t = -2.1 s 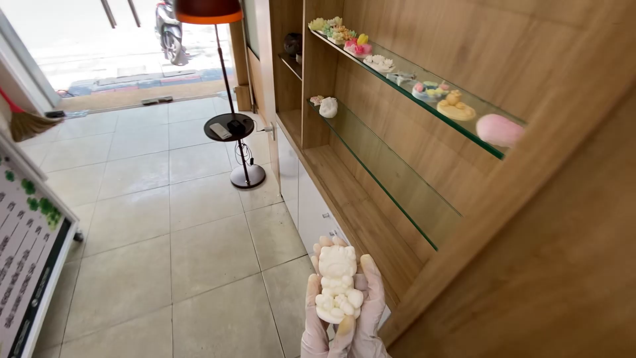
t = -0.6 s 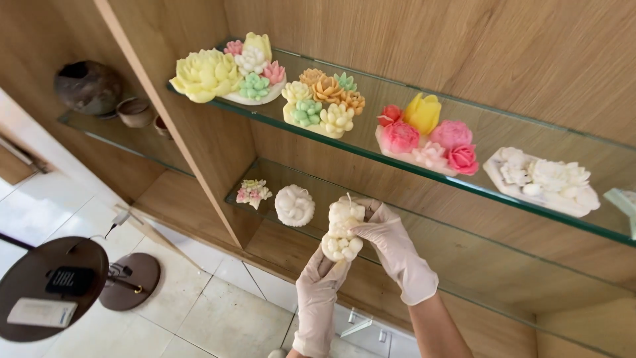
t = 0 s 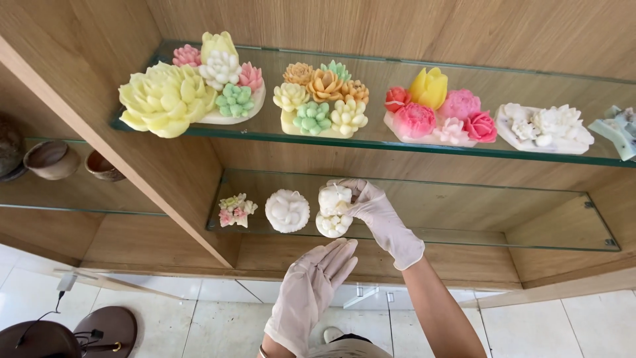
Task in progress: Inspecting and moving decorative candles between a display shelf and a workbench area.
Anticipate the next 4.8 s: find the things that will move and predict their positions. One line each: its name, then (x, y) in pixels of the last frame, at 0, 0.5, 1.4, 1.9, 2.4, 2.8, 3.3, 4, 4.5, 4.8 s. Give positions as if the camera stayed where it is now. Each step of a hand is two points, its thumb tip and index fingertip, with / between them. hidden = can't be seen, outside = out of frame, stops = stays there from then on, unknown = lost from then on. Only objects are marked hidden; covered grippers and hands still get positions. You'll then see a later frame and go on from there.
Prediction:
left hand: (319, 250)/(337, 243) (306, 239)/(338, 238) (407, 303)/(416, 299) unknown
right hand: (338, 205)/(335, 187) (340, 204)/(338, 184) outside outside outside outside outside outside outside outside

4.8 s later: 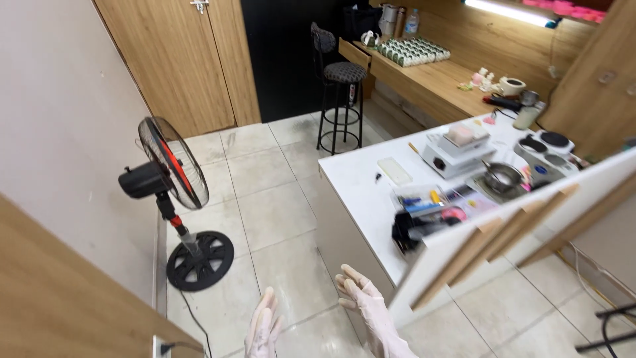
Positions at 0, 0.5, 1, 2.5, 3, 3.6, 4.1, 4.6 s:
left hand: (262, 312)/(265, 293) (250, 202)/(246, 197) (252, 134)/(236, 126) (344, 67)/(350, 70) unknown
right hand: (348, 281)/(345, 270) (309, 168)/(309, 170) (301, 114)/(302, 118) (355, 44)/(366, 51) (405, 34)/(418, 37) (451, 47)/(453, 54) (461, 60)/(459, 65) (459, 77)/(458, 78)

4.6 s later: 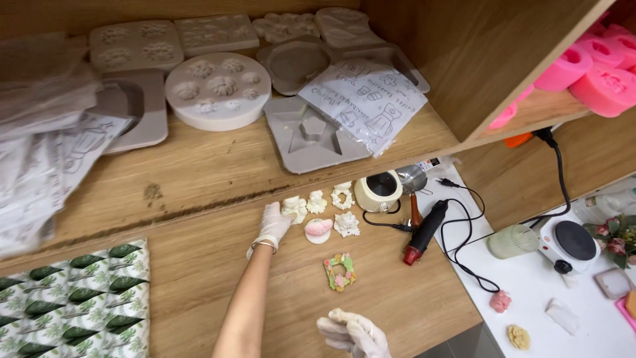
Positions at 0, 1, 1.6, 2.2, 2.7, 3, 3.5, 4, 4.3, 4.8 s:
white cat candle on a wide bubbly base: (293, 209) (320, 303) (381, 355) outside outside outside outside outside outside outside
left hand: (296, 214)/(280, 196) (304, 293)/(304, 275) outside/(341, 339) outside/(361, 343) outside/(315, 324) outside/(288, 302) (224, 348)/(288, 277) (263, 317)/(325, 278) (268, 324)/(330, 283) (282, 319)/(351, 304)
right hand: (355, 322)/(337, 315) (388, 312)/(357, 266) (435, 316)/(387, 269) (385, 310)/(360, 290) (402, 353)/(352, 319) outside/(365, 323) outside/(373, 335) outside/(371, 338) outside/(383, 320) (414, 351)/(349, 288)

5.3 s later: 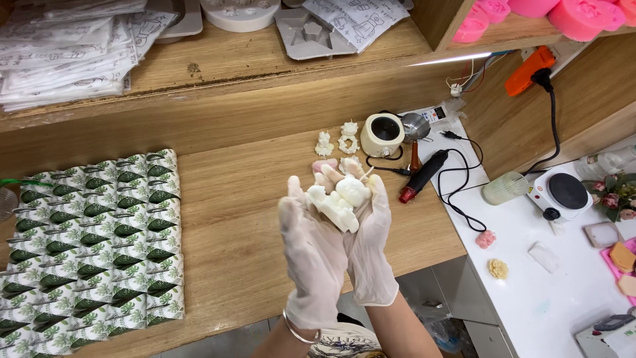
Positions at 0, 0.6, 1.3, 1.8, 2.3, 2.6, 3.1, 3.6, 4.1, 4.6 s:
white cat candle on a wide bubbly base: (338, 202) (347, 224) (361, 241) (375, 215) (370, 212) (363, 209) (346, 222) (329, 209) (340, 216) (327, 206)
left hand: (280, 203)/(295, 177) (290, 227)/(315, 182) (297, 272)/(325, 212) (308, 251)/(331, 206) (311, 251)/(323, 207) (312, 241)/(318, 199) (299, 222)/(333, 196) (287, 220)/(307, 184) (302, 233)/(309, 187) (278, 205)/(309, 178)
right hand: (378, 178)/(350, 167) (414, 213)/(378, 170) (418, 218)/(362, 186) (454, 177)/(384, 158) (452, 164)/(401, 151) (438, 157)/(391, 152) (419, 159)/(364, 165) (393, 222)/(380, 181) (350, 229)/(365, 190) (373, 211)/(345, 187)

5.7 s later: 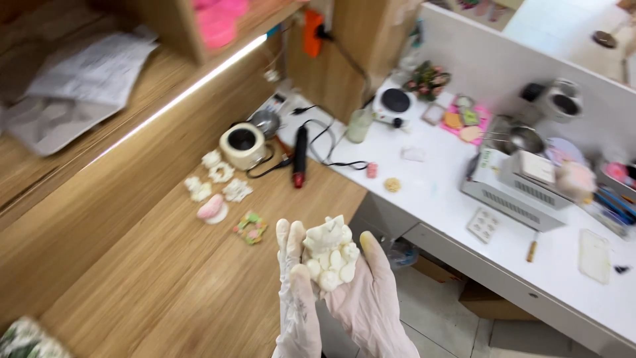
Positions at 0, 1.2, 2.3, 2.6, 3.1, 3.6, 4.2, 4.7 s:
white cat candle on a wide bubbly base: (330, 254) outside outside outside outside outside outside outside
left hand: (300, 272)/(294, 231) outside outside outside outside outside outside outside
right hand: (372, 239)/(329, 227) outside outside outside outside outside outside outside

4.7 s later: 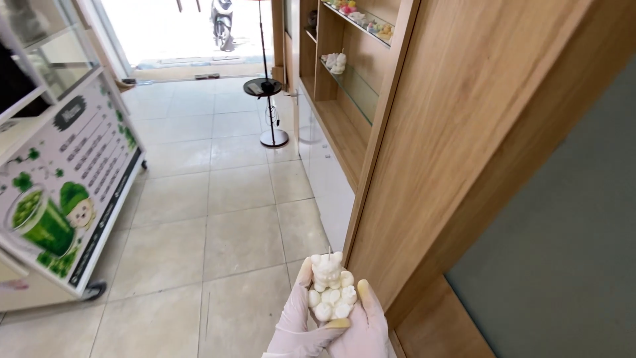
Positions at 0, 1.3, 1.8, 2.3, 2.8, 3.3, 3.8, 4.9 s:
white cat candle on a wide bubbly base: (331, 287) (305, 79) (320, 68) (330, 68) (339, 70) (347, 76) stops
left hand: (350, 324)/(314, 259) (304, 86)/(308, 77) (316, 70)/(322, 64) (322, 68)/(335, 65) (327, 70)/(343, 68) (331, 70)/(341, 76) (330, 76)/(336, 83) unknown
right hand: (367, 282)/(329, 267) (319, 78)/(313, 76) (330, 69)/(331, 69) (338, 69)/(345, 68) (343, 73)/(350, 72) (352, 74)/(357, 76) (350, 79)/(356, 75) (351, 81)/(361, 89)

